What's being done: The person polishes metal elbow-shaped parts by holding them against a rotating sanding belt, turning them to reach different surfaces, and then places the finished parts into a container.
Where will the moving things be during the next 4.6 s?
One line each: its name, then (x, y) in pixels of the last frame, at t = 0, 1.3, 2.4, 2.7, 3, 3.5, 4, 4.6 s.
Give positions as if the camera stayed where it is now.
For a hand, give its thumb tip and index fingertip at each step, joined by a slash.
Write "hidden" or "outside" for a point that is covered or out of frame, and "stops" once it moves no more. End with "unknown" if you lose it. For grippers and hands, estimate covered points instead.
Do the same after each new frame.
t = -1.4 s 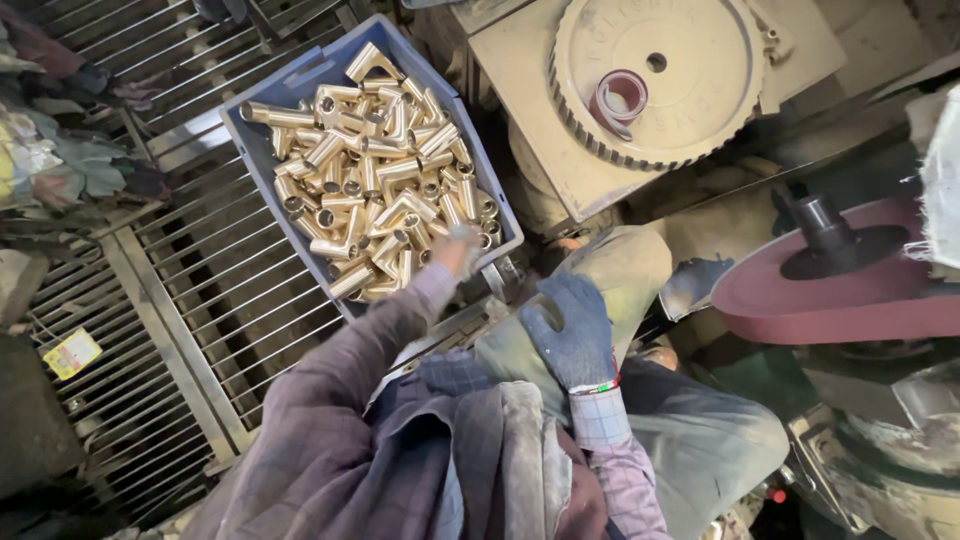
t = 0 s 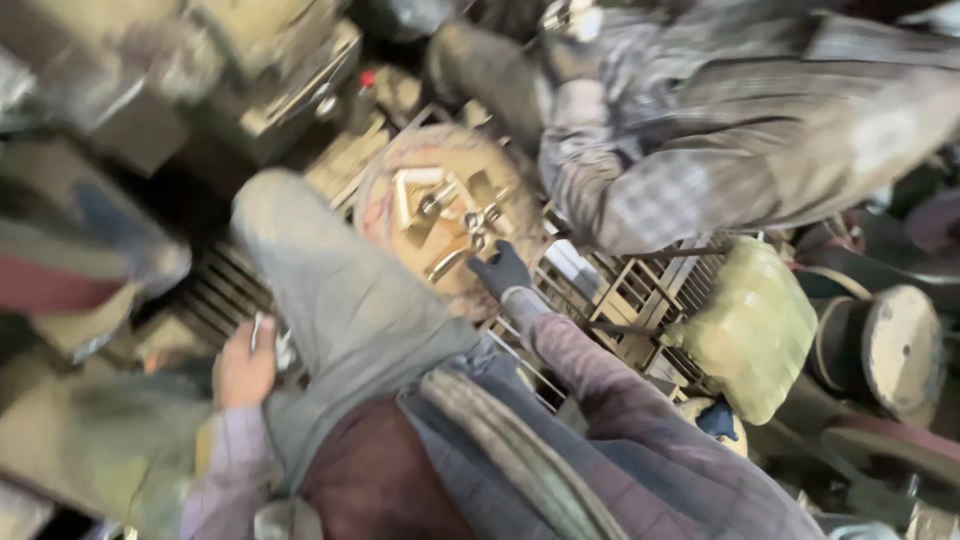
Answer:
brass elbow part: (453, 261) (410, 217) (143, 294) (128, 278) (128, 280) (131, 280) (128, 280) (108, 283)
crumpled grey rag: (276, 345) (245, 349) (144, 349) (128, 331) (121, 328) (128, 326) (115, 333) (96, 342)
left hand: (267, 321)/(263, 325) (222, 331)/(241, 329) (116, 342)/(131, 319) (113, 319)/(122, 305) (108, 319)/(116, 306) (115, 315)/(123, 303) (99, 320)/(108, 309) (85, 327)/(93, 313)
right hand: (466, 264)/(491, 248) (420, 274)/(418, 244) (157, 321)/(143, 303) (144, 302)/(134, 285) (143, 297)/(143, 289) (140, 297)/(138, 287) (142, 297)/(141, 288) (129, 301)/(125, 291)

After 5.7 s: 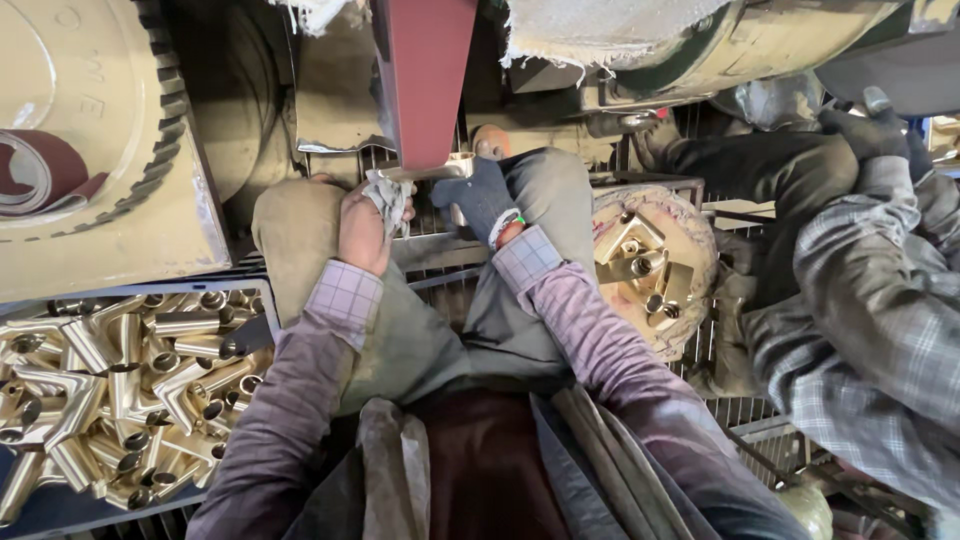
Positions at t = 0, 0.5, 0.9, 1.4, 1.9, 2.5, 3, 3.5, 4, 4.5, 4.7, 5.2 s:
brass elbow part: (435, 171) (425, 173) (426, 172) (414, 177) (412, 177) (432, 210) (454, 338) (458, 352) (483, 309) (463, 269) (452, 222) (433, 173)
crumpled grey rag: (389, 199) (382, 207) (380, 209) (372, 211) (373, 215) (379, 243) (412, 311) (401, 359) (416, 320) (427, 270) (415, 228) (402, 175)
left hand: (387, 187)/(399, 182) (381, 189)/(396, 186) (379, 192)/(394, 188) (371, 194)/(384, 194) (371, 193)/(384, 192) (368, 212)/(393, 198) (408, 279)/(445, 273) (386, 320)/(426, 301) (398, 306)/(418, 278) (427, 249)/(445, 240) (414, 211)/(433, 205) (400, 183)/(417, 167)
right hand: (440, 190)/(440, 187) (434, 194)/(431, 185) (435, 197)/(435, 188) (423, 198)/(423, 189) (424, 196)/(427, 190) (440, 263)/(443, 222) (447, 388)/(445, 341) (468, 393)/(469, 348) (475, 363)/(483, 322) (444, 350)/(447, 299) (434, 294)/(434, 275) (412, 219)/(412, 213)

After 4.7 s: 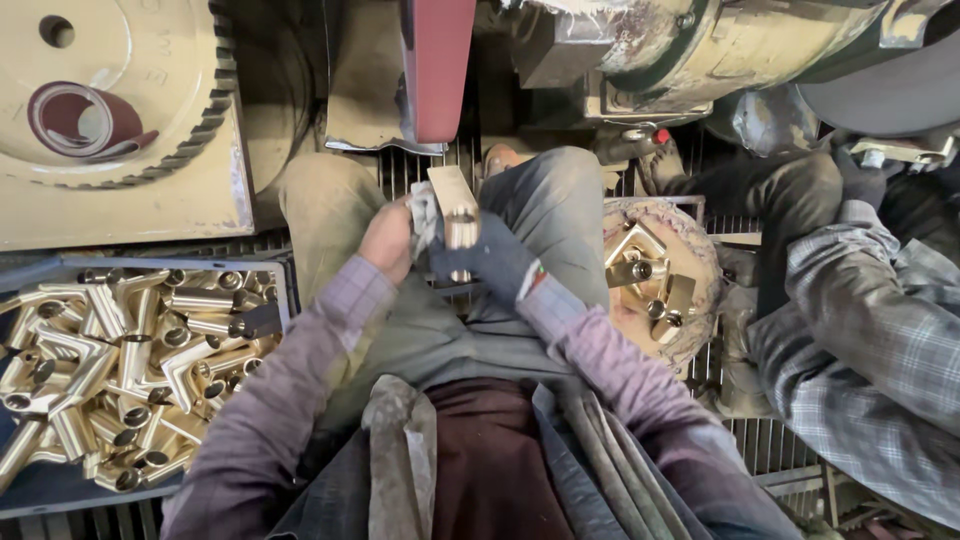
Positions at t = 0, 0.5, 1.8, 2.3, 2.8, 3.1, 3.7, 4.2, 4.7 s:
brass elbow part: (456, 207) (441, 168) (440, 170) (440, 167) (438, 174) (434, 170) (434, 172) (426, 170) (440, 172)
crumpled grey rag: (422, 218) (413, 173) (412, 167) (412, 162) (408, 171) (405, 167) (405, 168) (398, 166) (410, 168)
left hand: (422, 202)/(440, 197) (410, 181)/(427, 167) (412, 176)/(426, 158) (424, 181)/(420, 179) (407, 178)/(422, 155) (410, 172)/(423, 172) (405, 171)/(420, 157) (401, 179)/(409, 185) (412, 165)/(428, 160)
right hand: (435, 263)/(436, 249) (419, 200)/(420, 196) (420, 202)/(425, 200) (421, 181)/(425, 188) (418, 202)/(420, 198) (414, 188)/(419, 189) (416, 206)/(418, 198) (412, 193)/(415, 197) (418, 206)/(421, 198)

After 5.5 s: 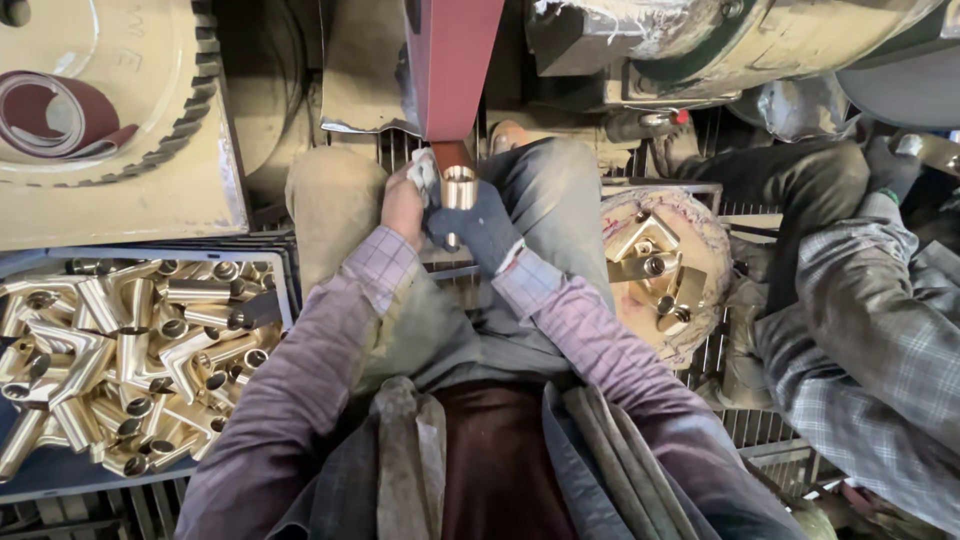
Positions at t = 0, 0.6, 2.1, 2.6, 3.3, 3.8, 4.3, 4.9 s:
brass elbow part: (458, 179) (447, 169) (449, 164) (488, 264) (490, 253) (473, 211) (453, 179) (451, 176)
crumpled grey rag: (423, 172) (415, 163) (414, 157) (450, 269) (444, 244) (447, 214) (435, 165) (432, 163)
left hand: (420, 163)/(437, 157) (416, 163)/(433, 162) (410, 161)/(423, 157) (451, 253)/(466, 246) (437, 223)/(454, 221) (448, 192)/(462, 188) (438, 154)/(452, 149) (436, 151)/(448, 161)
right hand: (434, 214)/(436, 210) (431, 197)/(429, 205) (436, 206)/(438, 202) (479, 328)/(475, 272) (480, 308)/(487, 273) (499, 245)/(498, 231) (469, 220)/(472, 202) (467, 219)/(474, 200)

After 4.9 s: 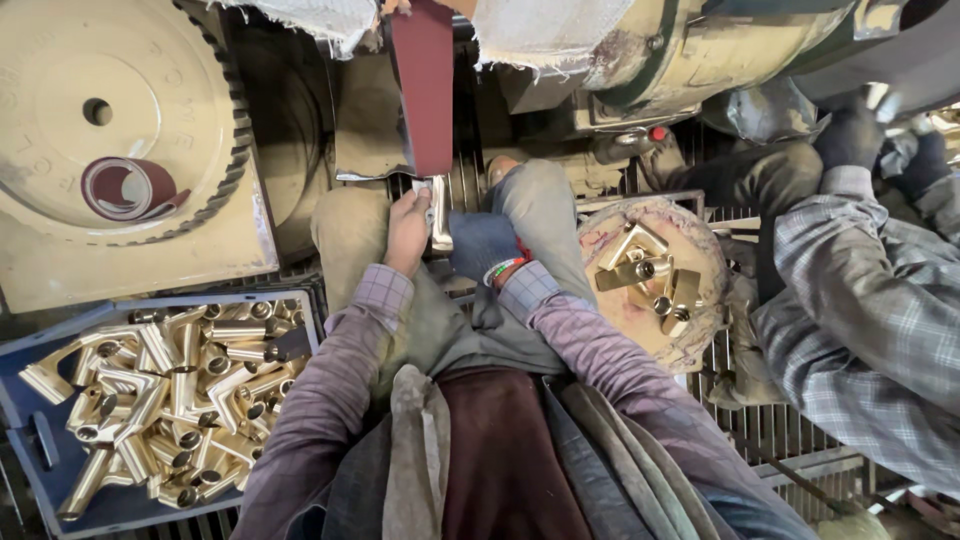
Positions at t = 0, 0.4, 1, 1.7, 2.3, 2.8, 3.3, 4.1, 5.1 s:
brass elbow part: (439, 213) (442, 218) (469, 328) (304, 380) (227, 430) hidden hidden hidden hidden
brass elbow part: (622, 276) (622, 276) (622, 276) (622, 276) (622, 276) (622, 276) (622, 276) (622, 276) (666, 324)
crumpled grey rag: (423, 202) (426, 208) (394, 339) (316, 444) (287, 446) (297, 403) (306, 359) (480, 313) (485, 306)
left hand: (426, 192)/(437, 200) (426, 195)/(439, 196) (381, 322)/(404, 308) (276, 408)/(307, 390) (229, 419)/(248, 421) (281, 365)/(292, 368) (284, 356)/(300, 351) (499, 302)/(495, 300) (496, 292)/(502, 275)
right hand: (455, 250)/(460, 233) (464, 249)/(463, 240) (447, 356)/(443, 316) (331, 447)/(310, 392) (347, 415)/(320, 380) (344, 421)/(316, 387) (400, 392)/(388, 354) (609, 379)/(615, 369) (660, 337)/(672, 320)

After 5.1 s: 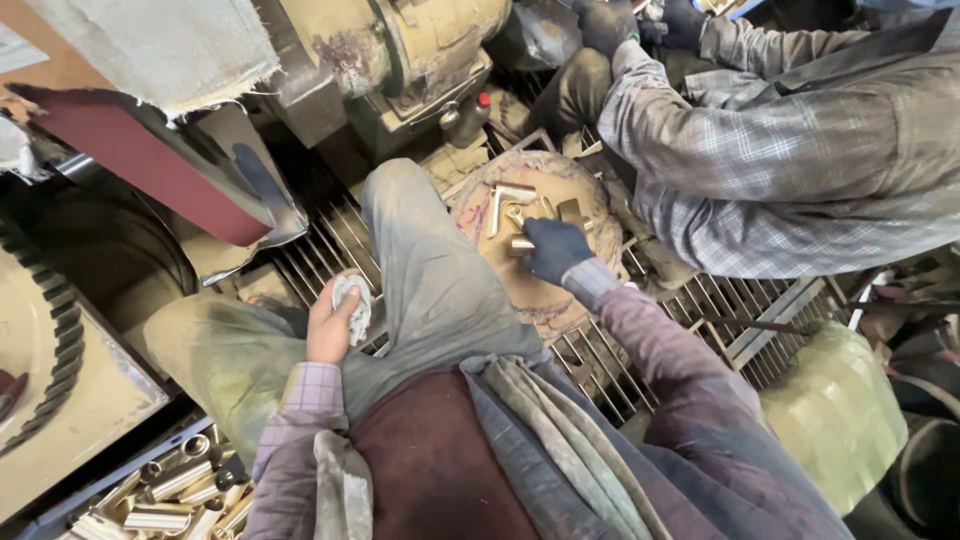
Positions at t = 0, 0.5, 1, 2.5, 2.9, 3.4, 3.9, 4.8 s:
brass elbow part: (528, 240) (447, 246) (319, 276) (278, 233) (267, 231) (269, 230) (266, 233) (260, 240)
crumpled grey rag: (353, 306) (335, 317) (282, 338) (259, 272) (246, 273) (247, 273) (245, 275) (235, 285)
left hand: (354, 288)/(356, 271) (315, 302)/(342, 283) (265, 319)/(283, 296) (246, 263)/(253, 253) (228, 261)/(240, 247) (230, 261)/(241, 249) (232, 270)/(238, 251) (219, 277)/(228, 261)
right hand: (528, 254)/(531, 234) (456, 287)/(460, 246) (330, 305)/(320, 273) (275, 246)/(278, 245) (269, 245)/(268, 237) (271, 246)/(269, 238) stops

